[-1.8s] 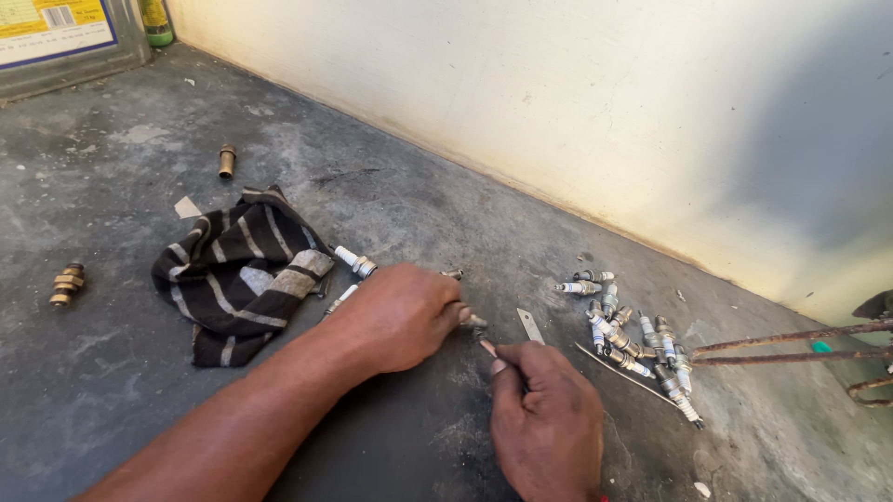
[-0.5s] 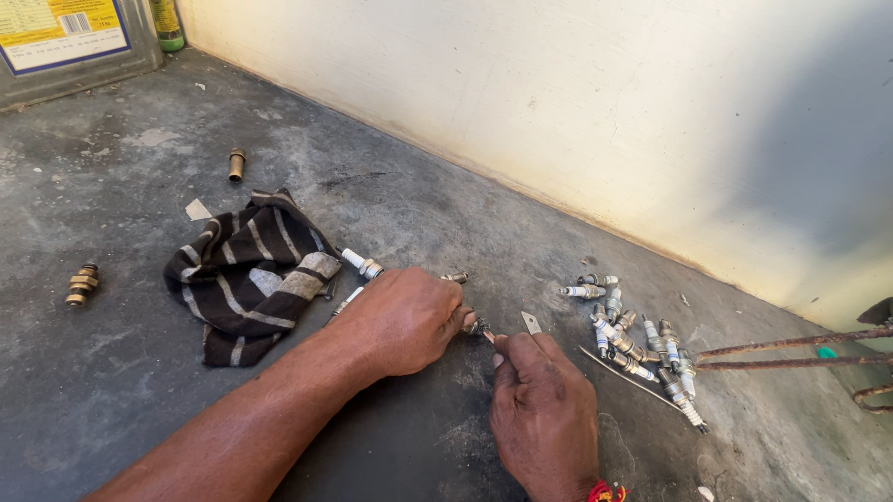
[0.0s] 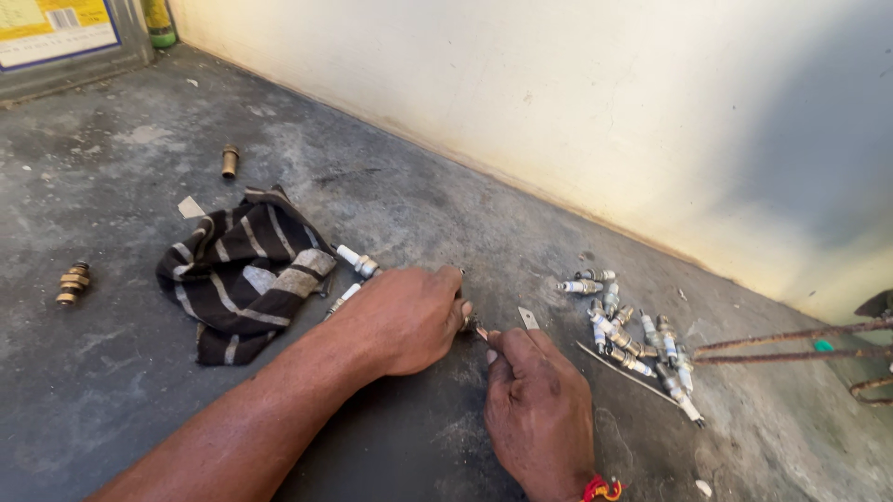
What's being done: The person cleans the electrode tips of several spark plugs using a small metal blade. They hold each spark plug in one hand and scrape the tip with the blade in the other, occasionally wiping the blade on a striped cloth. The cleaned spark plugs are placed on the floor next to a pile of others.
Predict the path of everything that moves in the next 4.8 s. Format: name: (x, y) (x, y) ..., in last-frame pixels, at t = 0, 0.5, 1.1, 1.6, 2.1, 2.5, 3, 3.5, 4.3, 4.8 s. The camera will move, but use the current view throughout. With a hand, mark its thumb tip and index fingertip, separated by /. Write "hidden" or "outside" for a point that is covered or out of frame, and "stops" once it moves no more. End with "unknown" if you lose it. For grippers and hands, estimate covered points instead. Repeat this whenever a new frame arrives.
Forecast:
left hand: (465, 307)/(440, 298) (460, 322)/(432, 310) (463, 311)/(428, 327) (457, 318)/(432, 302) (459, 313)/(425, 334) (451, 318)/(434, 296) (461, 312)/(428, 333) (449, 323)/(434, 301) (453, 316)/(430, 295) (464, 305)/(429, 324)

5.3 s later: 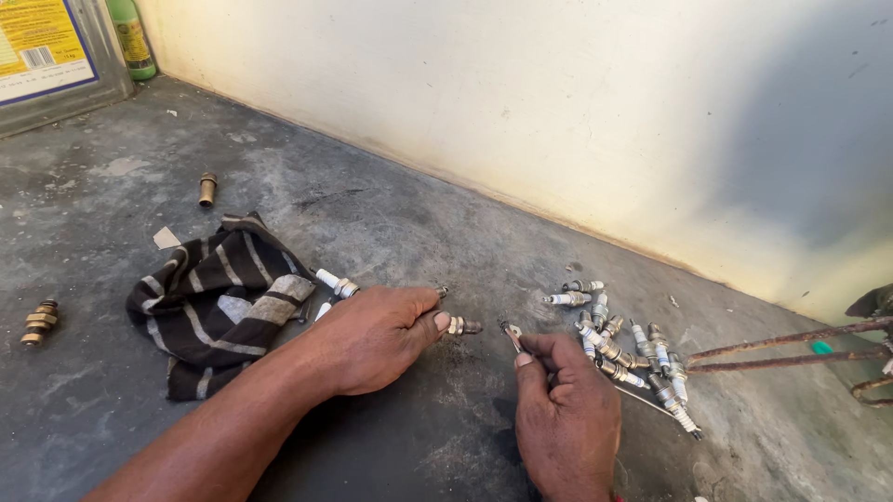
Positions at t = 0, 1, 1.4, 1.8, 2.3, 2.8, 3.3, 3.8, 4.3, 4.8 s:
white and metal spark plug: (455, 325) (438, 285) (439, 288) (441, 285) (446, 340) (439, 347) (437, 352) stops
small wire brush tool: (516, 342) (517, 348) (522, 350) (467, 372) (510, 334) (513, 352) (504, 355) (503, 355) (495, 355) (490, 358)
left hand: (444, 322)/(416, 340) (431, 276)/(435, 285) (434, 277)/(436, 287) (434, 273)/(438, 280) (432, 342)/(433, 334) (427, 347)/(426, 339) (423, 353)/(434, 339) (440, 366)/(447, 344) (434, 366)/(433, 344) (433, 371)/(424, 348)
right hand: (521, 350)/(527, 341) (519, 358)/(526, 354) (522, 353)/(527, 337) (476, 390)/(471, 365) (525, 347)/(524, 333) (523, 363)/(520, 349) (521, 359)/(504, 372) (516, 367)/(503, 372) (503, 364)/(505, 360) (498, 362)/(502, 365)

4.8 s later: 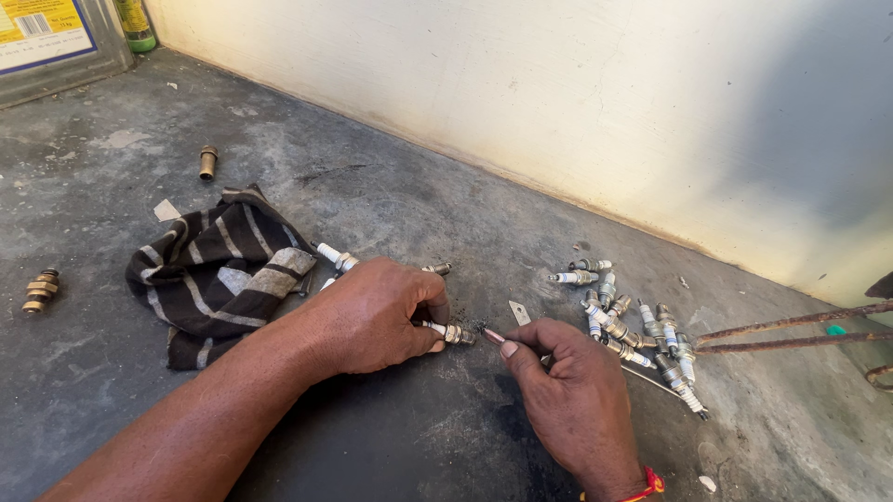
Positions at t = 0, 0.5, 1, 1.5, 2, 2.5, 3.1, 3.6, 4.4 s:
small wire brush tool: (495, 337) (485, 343) (477, 341) stops
left hand: (437, 350)/(428, 327) (442, 351)/(434, 329) (446, 341)/(423, 337) (456, 325)/(418, 338) (445, 339)/(429, 324) (454, 328)/(422, 330) (440, 339)/(430, 317) (452, 324)/(423, 327) (450, 333)/(421, 326)
right hand: (503, 342)/(508, 346) (491, 361)/(493, 342) (484, 366)/(483, 348) (479, 370)/(483, 361) stops

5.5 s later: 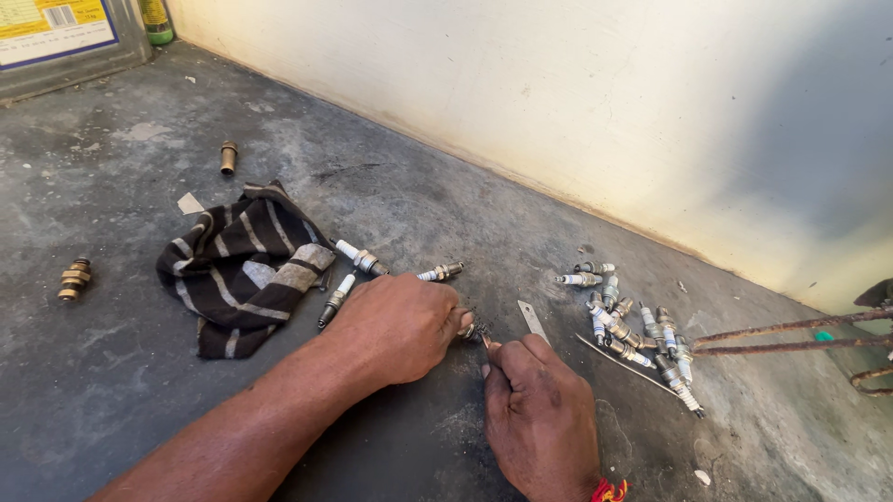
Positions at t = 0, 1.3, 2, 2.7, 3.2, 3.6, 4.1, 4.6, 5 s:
white and metal spark plug: (469, 332) (466, 327) (469, 327) (471, 325) (477, 314) (506, 330) (504, 334) (504, 341) (495, 308)
small wire brush tool: (487, 343) (492, 350) (500, 340) (460, 357) (597, 320) hidden hidden hidden hidden
flat metal blade: (532, 321) (532, 321) (532, 321) (532, 321) (532, 321) (532, 321) (530, 324) (528, 331) (529, 346)
left hand: (468, 321)/(435, 336) (469, 307)/(433, 333) (466, 307)/(430, 335) (469, 309)/(426, 334) (473, 299)/(432, 315) (504, 323)/(495, 333) (500, 342)/(502, 326) (498, 349)/(503, 333) (487, 315)/(492, 301)
right hand: (491, 366)/(493, 361) (501, 368)/(506, 359) (506, 351)/(509, 338) (466, 359)/(463, 346) (600, 334)/(610, 326) (578, 332)/(587, 330) (540, 347)/(547, 347) (535, 353)/(541, 352) (526, 357)/(535, 346)

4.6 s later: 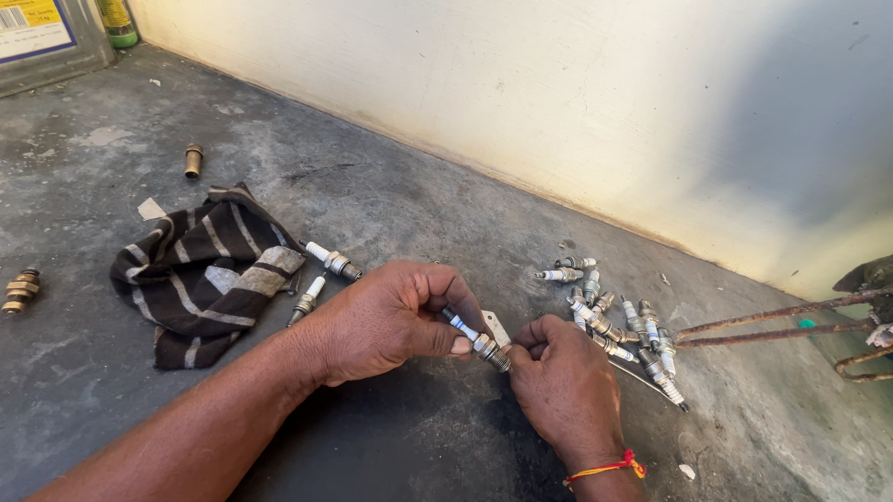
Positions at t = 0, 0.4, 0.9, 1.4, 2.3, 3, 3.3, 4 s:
white and metal spark plug: (477, 340) (468, 307) (448, 262) (452, 271) (443, 336) (447, 344) (450, 346) (457, 339)
flat metal blade: (497, 329) (497, 344) (470, 328) (476, 312) (497, 303) (493, 319) (496, 321) (500, 322)
left hand: (471, 349)/(476, 333) (459, 314)/(464, 299) (438, 267)/(441, 250) (442, 274)/(446, 261) (435, 353)/(439, 328) (443, 364)/(434, 334) (448, 364)/(437, 340) (457, 350)/(440, 345)
right hand: (512, 352)/(520, 352) (504, 357)/(513, 345) (492, 340)/(493, 328) (492, 331)/(490, 314) (490, 328)/(493, 313) (489, 324)/(493, 335) stops

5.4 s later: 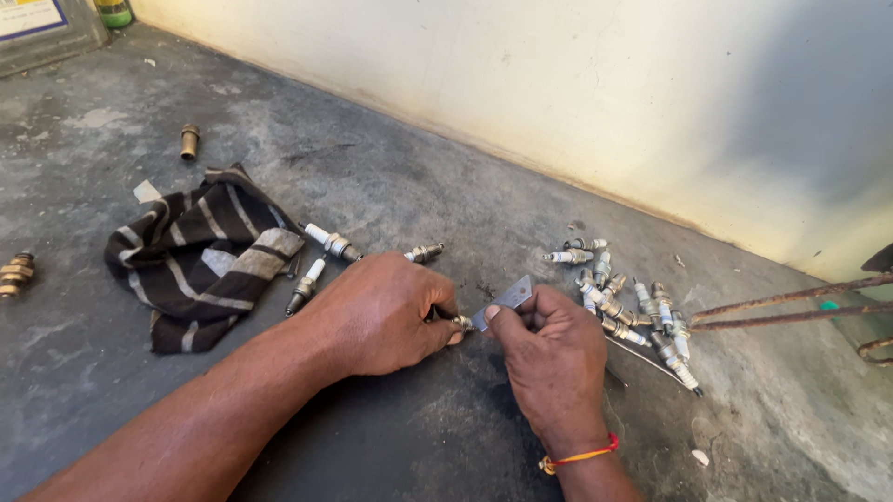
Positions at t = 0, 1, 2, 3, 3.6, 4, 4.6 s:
flat metal blade: (504, 303) (507, 301) (501, 312) (500, 315) (525, 298) (509, 297) (501, 320)
right hand: (493, 308)/(495, 318) (494, 314)/(493, 319) (488, 321)/(491, 336) (492, 325)/(495, 337) (515, 307)/(529, 272) (499, 318)/(501, 282) (500, 301)/(499, 299)

